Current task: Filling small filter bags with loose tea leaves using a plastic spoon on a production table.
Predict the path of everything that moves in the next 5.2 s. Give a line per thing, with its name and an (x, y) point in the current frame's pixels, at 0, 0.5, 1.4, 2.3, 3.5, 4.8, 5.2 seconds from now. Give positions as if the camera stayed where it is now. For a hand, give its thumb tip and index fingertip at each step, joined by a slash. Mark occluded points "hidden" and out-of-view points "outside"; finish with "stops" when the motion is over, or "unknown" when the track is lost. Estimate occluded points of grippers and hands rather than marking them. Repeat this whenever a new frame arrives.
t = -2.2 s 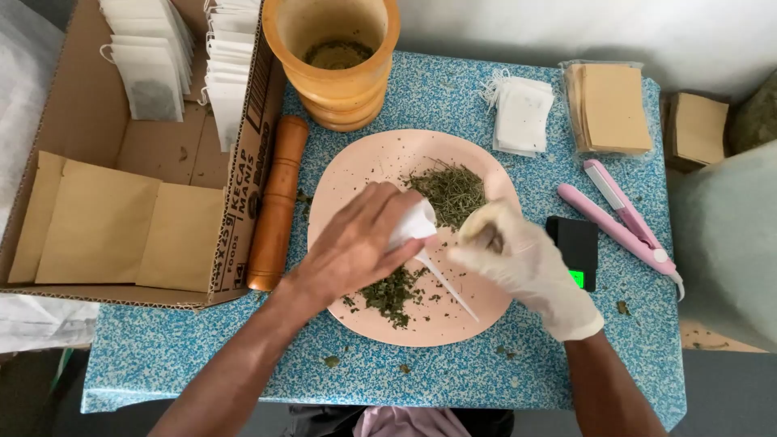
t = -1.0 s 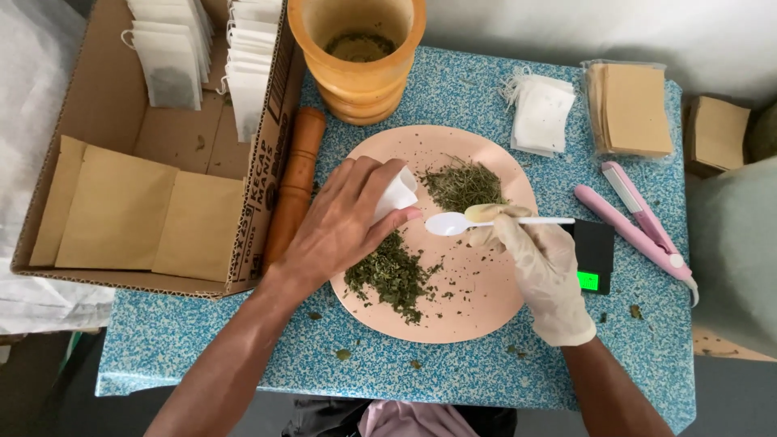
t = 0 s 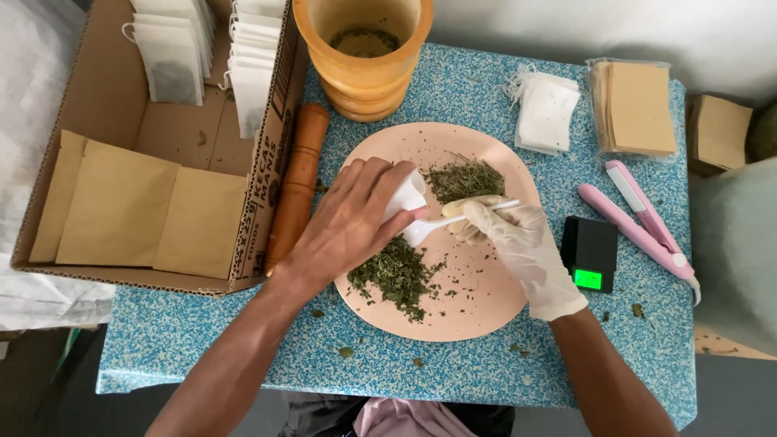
white plastic spoon: (454, 220) (476, 220) (518, 197) (470, 207) (453, 249) (463, 238) (476, 239)
white drawstring filter bag: (406, 195) (402, 197) (422, 225) (424, 221) (404, 198) stops
left hand: (419, 215)/(415, 167) (422, 215)/(415, 164) (440, 254)/(437, 192) (447, 245)/(440, 185) (420, 216)/(415, 168) (424, 219)/(424, 173) (417, 216)/(423, 172)
right hand: (460, 208)/(460, 208) (508, 202)/(486, 198) (550, 168)/(534, 194) (491, 189)/(472, 181) (465, 232)/(446, 242) (477, 214)/(463, 227) (502, 202)/(480, 225)

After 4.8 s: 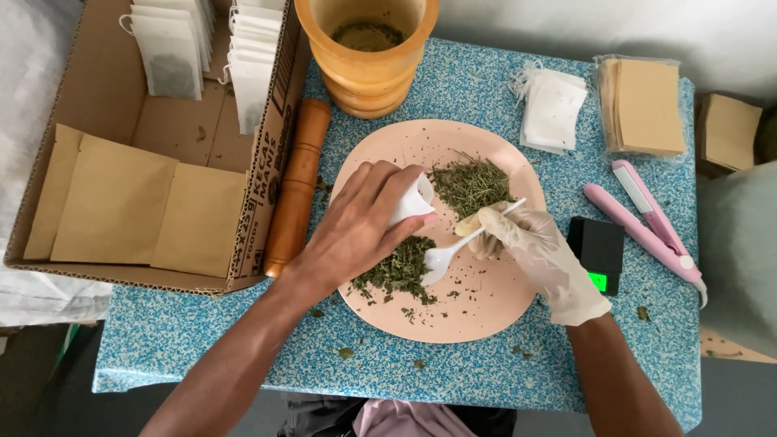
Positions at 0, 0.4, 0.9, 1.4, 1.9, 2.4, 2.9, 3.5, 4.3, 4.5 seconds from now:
white plastic spoon: (466, 239) (480, 240) (520, 227) (531, 207) (516, 210) (479, 212) (454, 212) (539, 225) (499, 215) (474, 224)
white drawstring filter bag: (412, 200) (410, 200) (418, 218) (421, 221) (424, 222) (427, 225) (424, 220) (424, 218) (405, 200) (407, 202)
left hand: (427, 219)/(428, 171) (419, 216)/(426, 171) (424, 241)/(435, 186) (428, 241)/(434, 191) (429, 246)/(444, 189) (438, 246)/(448, 190) (447, 250)/(435, 174) (444, 245)/(437, 189) (422, 215)/(421, 167) (422, 220)/(425, 169)
right hand: (481, 213)/(466, 227) (507, 202)/(483, 225) (565, 190)/(538, 202) (580, 179)/(566, 198) (557, 189)/(533, 197) (499, 204)/(482, 204) (473, 198)/(459, 198) (594, 219)/(557, 213) (521, 195)/(498, 210) (499, 194)/(480, 213)

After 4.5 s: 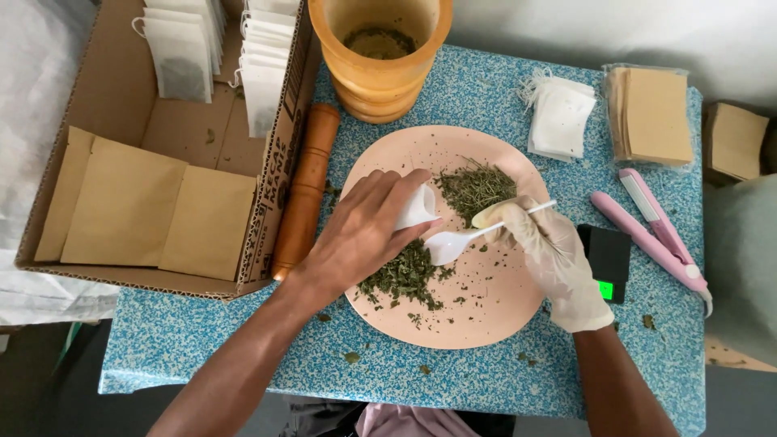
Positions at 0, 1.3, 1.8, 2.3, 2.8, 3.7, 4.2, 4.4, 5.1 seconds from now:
white plastic spoon: (483, 231) (540, 212) (472, 242) (520, 234) (476, 276) stops
white drawstring filter bag: (416, 208) (431, 231) (438, 236) (423, 213) (444, 200) (476, 211) (485, 211) (486, 220) (484, 211)
left hand: (430, 225)/(435, 176) (448, 262)/(454, 202) (458, 265)/(461, 202) (445, 230)/(429, 185) (467, 217)/(454, 173) (454, 212)/(463, 207) (463, 224)/(461, 197) (465, 225)/(458, 180) (461, 226)/(467, 214)
right hand: (509, 201)/(488, 219) (567, 182)/(552, 198) (508, 244)/(481, 240) (552, 238)/(532, 227) (472, 329)/(482, 278) (488, 216)/(479, 216) (472, 221)/(475, 215) stops

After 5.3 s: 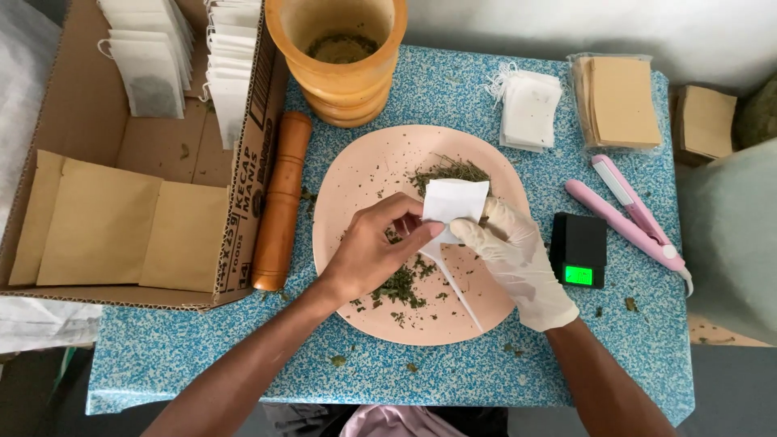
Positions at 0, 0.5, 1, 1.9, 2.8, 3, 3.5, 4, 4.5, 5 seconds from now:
white drawstring filter bag: (453, 209) (455, 207) (455, 213) (461, 210) (438, 218) (438, 220) (444, 220) (444, 224) (443, 221) (446, 231)
left hand: (435, 231)/(436, 225) (435, 230)/(434, 227) (433, 229)/(436, 227) (433, 226)/(433, 209) (415, 205)/(416, 206) (415, 208)/(416, 206) (421, 210)/(422, 212) (424, 213)/(426, 214) (421, 211)/(423, 214) (421, 219)/(425, 222)
right hand: (439, 224)/(443, 214) (430, 220)/(434, 209) (438, 226)/(442, 213) (443, 248)/(452, 220) (437, 264)/(448, 228) (435, 258)/(446, 228) (434, 246)/(443, 229) (441, 241)/(446, 235) (440, 227)/(439, 236) (443, 252)/(443, 239)

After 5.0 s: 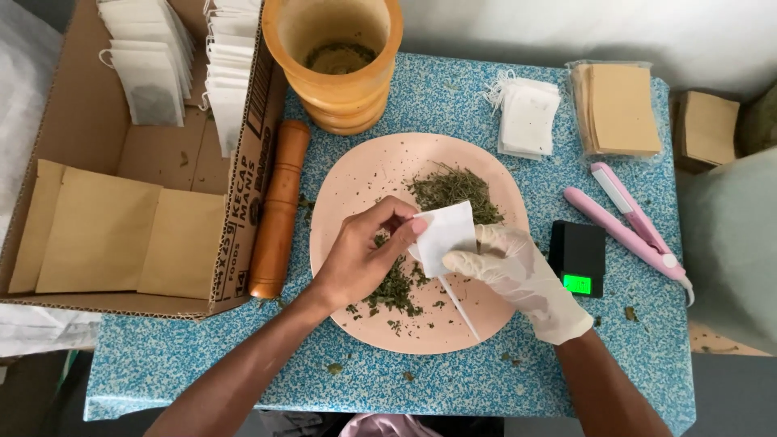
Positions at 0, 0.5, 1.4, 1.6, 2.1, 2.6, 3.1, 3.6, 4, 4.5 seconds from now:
white drawstring filter bag: (444, 238) (456, 259) (442, 247) (443, 246) (456, 231) (449, 241) (445, 243) (435, 223) (252, 106) (139, 93)
left hand: (419, 225)/(423, 229) (427, 233)/(439, 241) (424, 233)/(441, 232) (425, 237)/(445, 227) (408, 227)/(426, 221) (434, 239)/(441, 210) (421, 234)/(439, 227) (399, 214)/(419, 208) (220, 102)/(216, 97) (88, 70)/(93, 73)
right hand: (442, 258)/(442, 245) (456, 249)/(458, 234) (519, 227)/(449, 228) (525, 225)/(462, 218) (464, 224)/(471, 202) (453, 231)/(458, 212) (449, 232)/(456, 210) (451, 220)/(459, 185) (271, 73)/(257, 35) (171, 78)/(162, 53)

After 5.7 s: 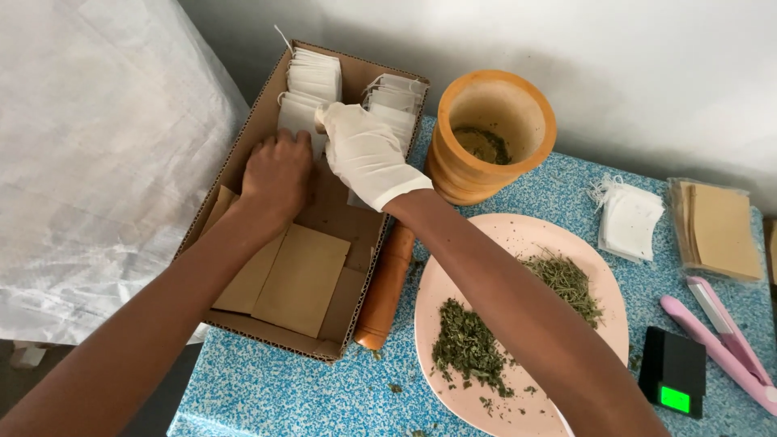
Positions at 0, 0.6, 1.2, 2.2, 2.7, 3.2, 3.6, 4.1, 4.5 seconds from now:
white drawstring filter bag: (300, 121) (300, 119) (310, 136) stops
white drawstring filter bag: (630, 221) (630, 221) (630, 221) (626, 218) (641, 223) (619, 300) (551, 331) (554, 357) (555, 349)
left hand: (291, 179)/(300, 153) (302, 165)/(300, 161) (459, 263)/(449, 265) (603, 217)/(620, 209) (597, 219)/(604, 219) (666, 278)/(660, 226) (551, 311)/(559, 313) (560, 339)/(556, 336) (562, 341)/(560, 337)
right hand: (321, 129)/(340, 117) (331, 150)/(340, 143) (491, 265)/(500, 257) (624, 210)/(646, 198) (680, 226)/(688, 216) (626, 281)/(612, 269) (568, 319)/(578, 323) (575, 346)/(565, 332) (572, 350)/(567, 340)

